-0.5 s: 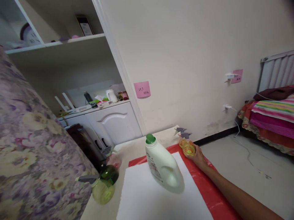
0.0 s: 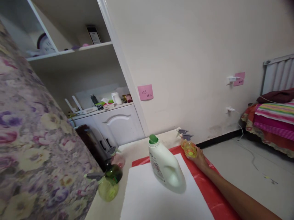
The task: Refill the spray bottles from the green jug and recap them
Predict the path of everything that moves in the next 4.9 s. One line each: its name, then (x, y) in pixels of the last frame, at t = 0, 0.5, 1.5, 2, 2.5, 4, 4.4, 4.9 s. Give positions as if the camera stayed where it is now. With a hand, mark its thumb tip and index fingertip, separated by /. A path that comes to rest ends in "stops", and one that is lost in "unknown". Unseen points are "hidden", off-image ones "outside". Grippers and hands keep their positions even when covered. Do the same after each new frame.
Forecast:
light green spray bottle body: (108, 189) (108, 189) (108, 189) (107, 190) outside outside outside outside
grey and pale green spray head with tube: (96, 177) (96, 177) (96, 177) (96, 181) (121, 212) outside outside outside
right hand: (191, 148)/(193, 146) (200, 161)/(202, 152) unknown

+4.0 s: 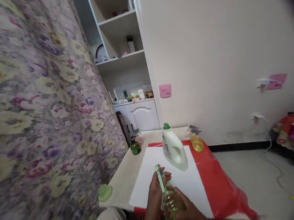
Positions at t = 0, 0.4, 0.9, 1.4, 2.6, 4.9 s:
grey and pale green spray head with tube: (160, 175) (162, 168) (159, 171) (156, 172) (145, 167) (139, 166)
left hand: (164, 175)/(165, 171) (164, 178)/(162, 172) (164, 178)/(164, 174) (165, 180)/(164, 176) (150, 169)/(149, 164) (141, 164)/(141, 165)

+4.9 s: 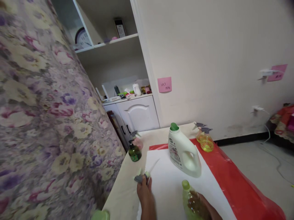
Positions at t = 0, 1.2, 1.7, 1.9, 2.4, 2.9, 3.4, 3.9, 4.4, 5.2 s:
light green spray bottle body: hidden (180, 204) (174, 198) (173, 195) (174, 193) (173, 191) (171, 196) (168, 200) stops
pale green detergent jug: (183, 152) (183, 152) (183, 152) (183, 152) (182, 150) (181, 146) (205, 165) (227, 206) (230, 206) (230, 209)
left hand: (144, 175)/(144, 175) (139, 178)/(137, 175) (165, 185)/(166, 175) (172, 189)/(170, 173) (174, 187)/(175, 176) (174, 187)/(176, 179) (174, 185)/(175, 180) (172, 186)/(173, 179) (173, 186)/(174, 178) (174, 190)/(175, 183)

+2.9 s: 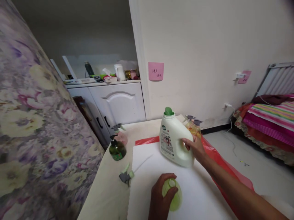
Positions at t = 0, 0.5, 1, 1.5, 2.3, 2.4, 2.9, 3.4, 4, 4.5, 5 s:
light green spray bottle body: (172, 194) (171, 200) (169, 206) stops
pale green detergent jug: (175, 140) (209, 160) (241, 204) (248, 206) (251, 210) (251, 211) (251, 206) (250, 204) stops
right hand: (182, 139)/(188, 145) (220, 150)/(234, 161) (233, 189)/(216, 166) (235, 199)/(211, 172) (235, 204)/(211, 177) (234, 203)/(211, 176) (232, 202)/(210, 174) (230, 205)/(209, 170) (230, 200)/(209, 167) stops

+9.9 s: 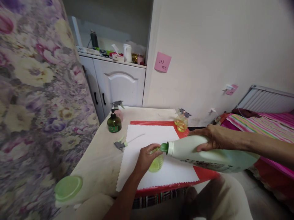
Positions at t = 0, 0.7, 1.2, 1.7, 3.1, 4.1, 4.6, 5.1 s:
pale green detergent jug: (209, 153) (209, 153) (209, 153) (209, 152) (209, 152) (199, 148) (195, 146) (168, 124)

